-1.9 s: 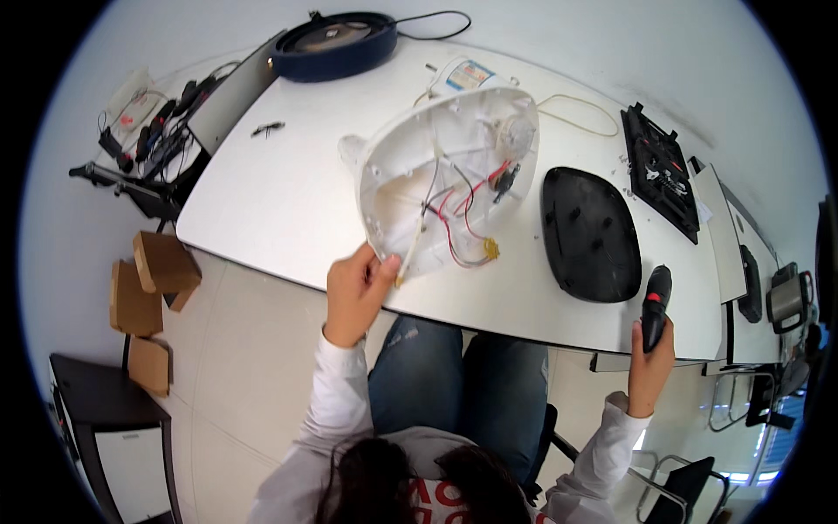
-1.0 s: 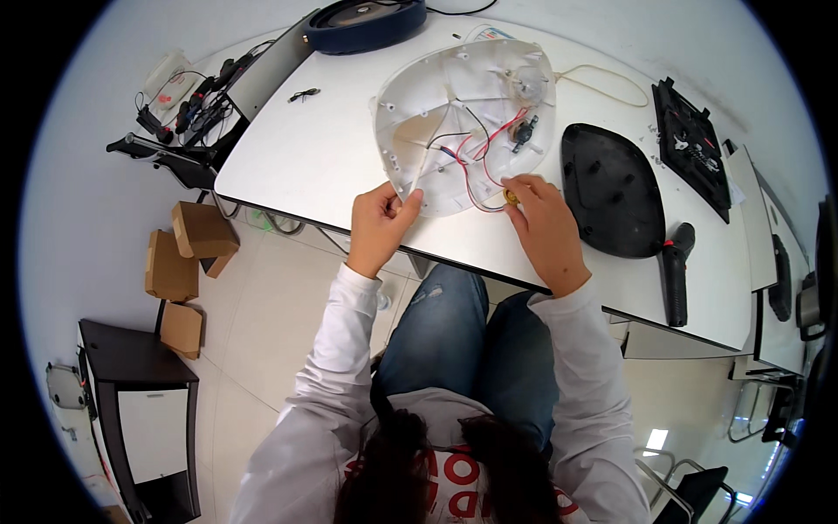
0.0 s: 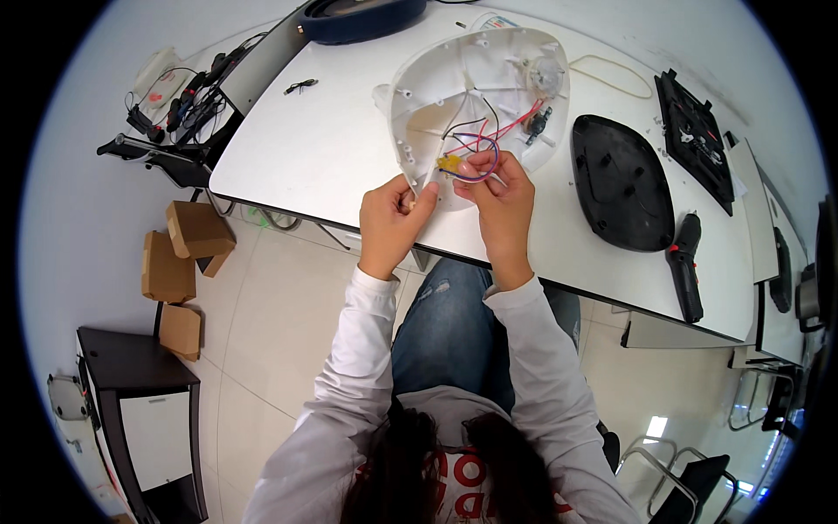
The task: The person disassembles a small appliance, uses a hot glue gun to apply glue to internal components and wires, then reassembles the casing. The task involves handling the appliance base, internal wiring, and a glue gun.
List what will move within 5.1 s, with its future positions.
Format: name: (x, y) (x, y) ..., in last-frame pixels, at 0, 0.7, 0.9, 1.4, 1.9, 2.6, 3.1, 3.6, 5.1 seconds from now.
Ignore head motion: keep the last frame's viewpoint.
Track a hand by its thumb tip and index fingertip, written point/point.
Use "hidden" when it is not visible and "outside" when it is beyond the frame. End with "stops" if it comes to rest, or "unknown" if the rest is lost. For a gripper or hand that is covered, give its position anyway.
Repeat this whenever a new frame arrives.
small yellow circuit board with wires: (449, 164) (444, 169) (468, 194) (461, 186) (442, 168) (443, 173) stops
white power cord with yellowish end: (427, 174) (426, 174) (428, 178) (427, 178) (427, 176) (426, 175) (428, 175) (427, 176) (426, 194)
left hand: (433, 186)/(415, 208) (434, 186)/(421, 203) (434, 189)/(416, 208) (433, 188)/(417, 206) (431, 188)/(422, 203) (429, 187)/(415, 207) (431, 191)/(416, 209) (428, 190)/(416, 207) (429, 199)/(413, 185)
right hand: (461, 166)/(468, 158) (458, 171)/(460, 168) (490, 177)/(476, 167) (464, 191)/(478, 173) (453, 170)/(475, 165) (457, 172)/(466, 162) (461, 186)/(470, 146) (480, 181)/(482, 143) (491, 184)/(497, 177)

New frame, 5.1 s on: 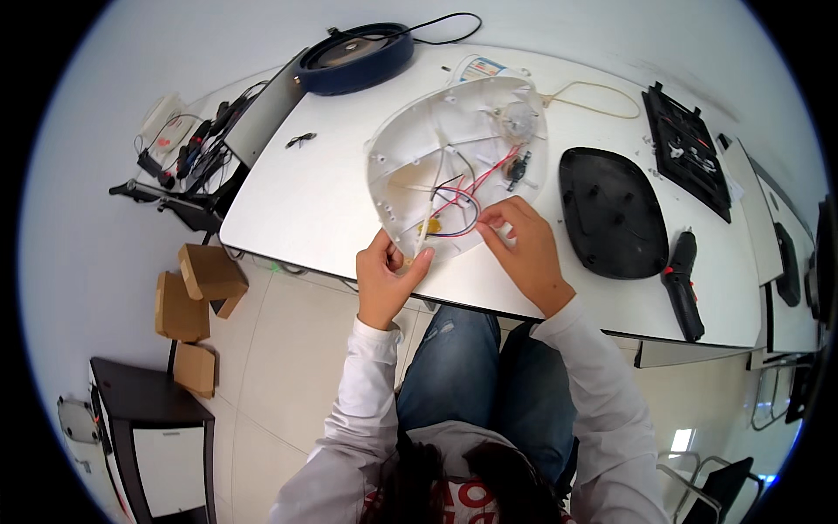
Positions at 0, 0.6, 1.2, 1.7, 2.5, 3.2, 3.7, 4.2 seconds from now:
small metal screws: hidden (376, 295) (432, 338) hidden hidden hidden hidden hidden
left hand: (423, 249)/(408, 236) (349, 283)/(369, 244) (414, 315)/(437, 286) (526, 236)/(549, 220) (555, 290)/(562, 274) (550, 293)/(553, 278) (548, 300)/(553, 282) (547, 303)/(551, 284)
right hand: (481, 230)/(486, 223) (460, 282)/(456, 270) (446, 351)/(439, 335) (541, 274)/(544, 259) (683, 133)/(685, 129) (660, 147)/(662, 145) (657, 130)/(660, 130) (659, 126)/(660, 126)

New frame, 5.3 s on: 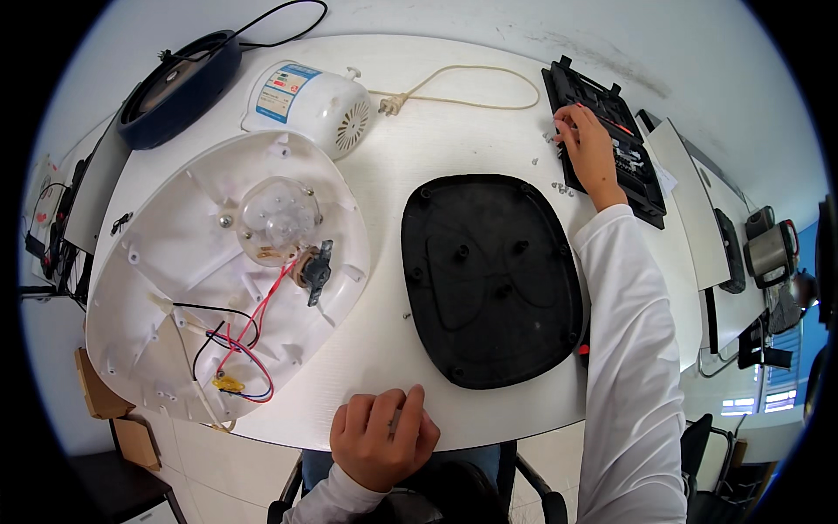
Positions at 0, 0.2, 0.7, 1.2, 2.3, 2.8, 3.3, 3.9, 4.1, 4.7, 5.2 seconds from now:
small metal screws: hidden hidden hidden hidden hidden hidden hidden (414, 446) (428, 449) (372, 438) hidden
left hand: (410, 413)/(412, 392) (410, 414)/(414, 393) (411, 416)/(414, 394) (413, 415)/(415, 393) (414, 415)/(415, 393) (415, 413)/(418, 394) (418, 400)/(418, 383) (398, 454)/(420, 442) (410, 455)/(429, 447) (366, 442)/(369, 433) (255, 415)/(186, 416)
right hand: (558, 122)/(560, 119) (557, 124)/(559, 119) (551, 116)/(550, 111) (535, 135)/(536, 129) (553, 147)/(555, 144) (588, 115)/(586, 114) (524, 328)/(526, 311) (411, 450)/(420, 445) (419, 453)/(432, 446) (379, 441)/(379, 432) (356, 426)/(353, 417)

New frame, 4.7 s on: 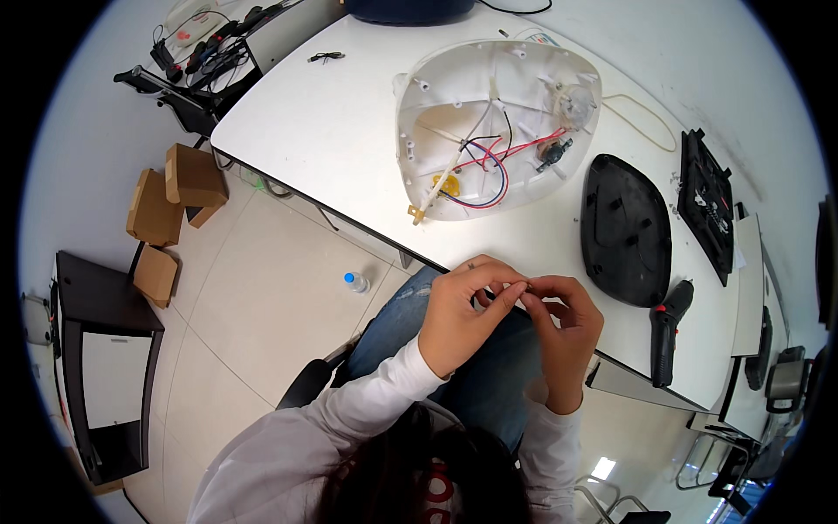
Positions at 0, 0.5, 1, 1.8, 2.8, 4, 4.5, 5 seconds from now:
white power cord with yellowish end: (418, 211) (418, 211) (420, 219) (410, 217) (408, 216) (419, 222) (410, 213) (366, 187)
small metal cord clamp with screw: hidden hidden (449, 197) hidden (442, 198) (419, 185) (436, 192) (455, 199)
left hand: (518, 289)/(522, 283) (429, 231)/(370, 193) (433, 209)/(404, 166) (423, 211)/(412, 181) (421, 210)/(411, 180) (412, 194)/(403, 157) (422, 215)/(408, 163) (386, 193)/(383, 179)
right hand: (527, 293)/(533, 283) (519, 271)/(522, 262) (455, 206)/(460, 199) (455, 199)/(461, 190) (451, 207)/(458, 198) (426, 188)/(432, 180) (423, 185)/(428, 176) (463, 200)/(463, 194)

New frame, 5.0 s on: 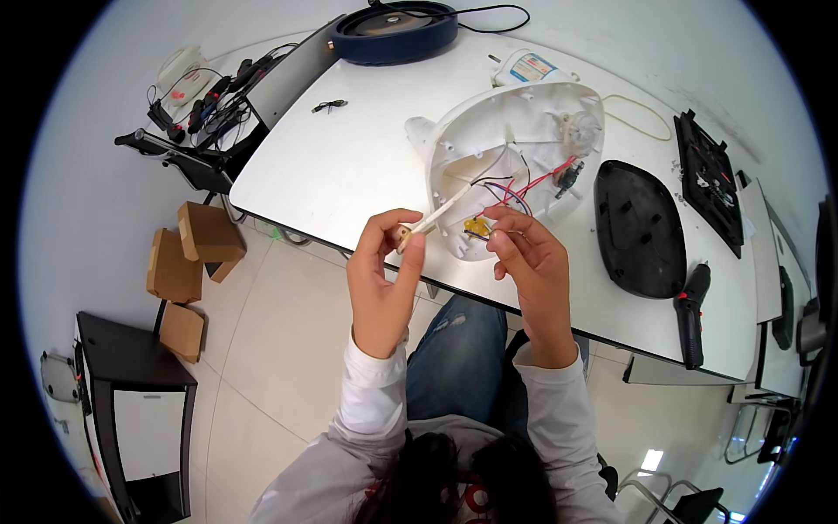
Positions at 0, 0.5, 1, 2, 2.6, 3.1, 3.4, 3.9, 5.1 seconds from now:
black and red electric screwdriver: (691, 313) (691, 313) (691, 313) (691, 313) (691, 313) (691, 313) (693, 300) (702, 308) (503, 291)
white power cord with yellowish end: (407, 236) (426, 211) (421, 206) (422, 211) (415, 224) (416, 219) (417, 219) (416, 214) (426, 213)
small metal cord clamp with screw: (487, 234) (460, 239) (446, 253) (441, 206) (440, 203) (429, 199) (430, 199) (430, 194) (437, 201)
left hand: (424, 238)/(418, 225) (437, 220)/(421, 194) (434, 219)/(424, 165) (441, 223)/(434, 178) (440, 209)/(432, 184) (435, 205)/(427, 183) (435, 204)/(425, 180) (430, 204)/(419, 155) (431, 203)/(421, 160)
right hand: (495, 235)/(493, 228) (468, 244)/(466, 238) (454, 258)/(454, 248) (455, 211)/(457, 205) (452, 211)/(453, 204) (528, 251)/(528, 223) (691, 322)/(719, 289) (690, 334)/(718, 303) (492, 345)/(525, 274)

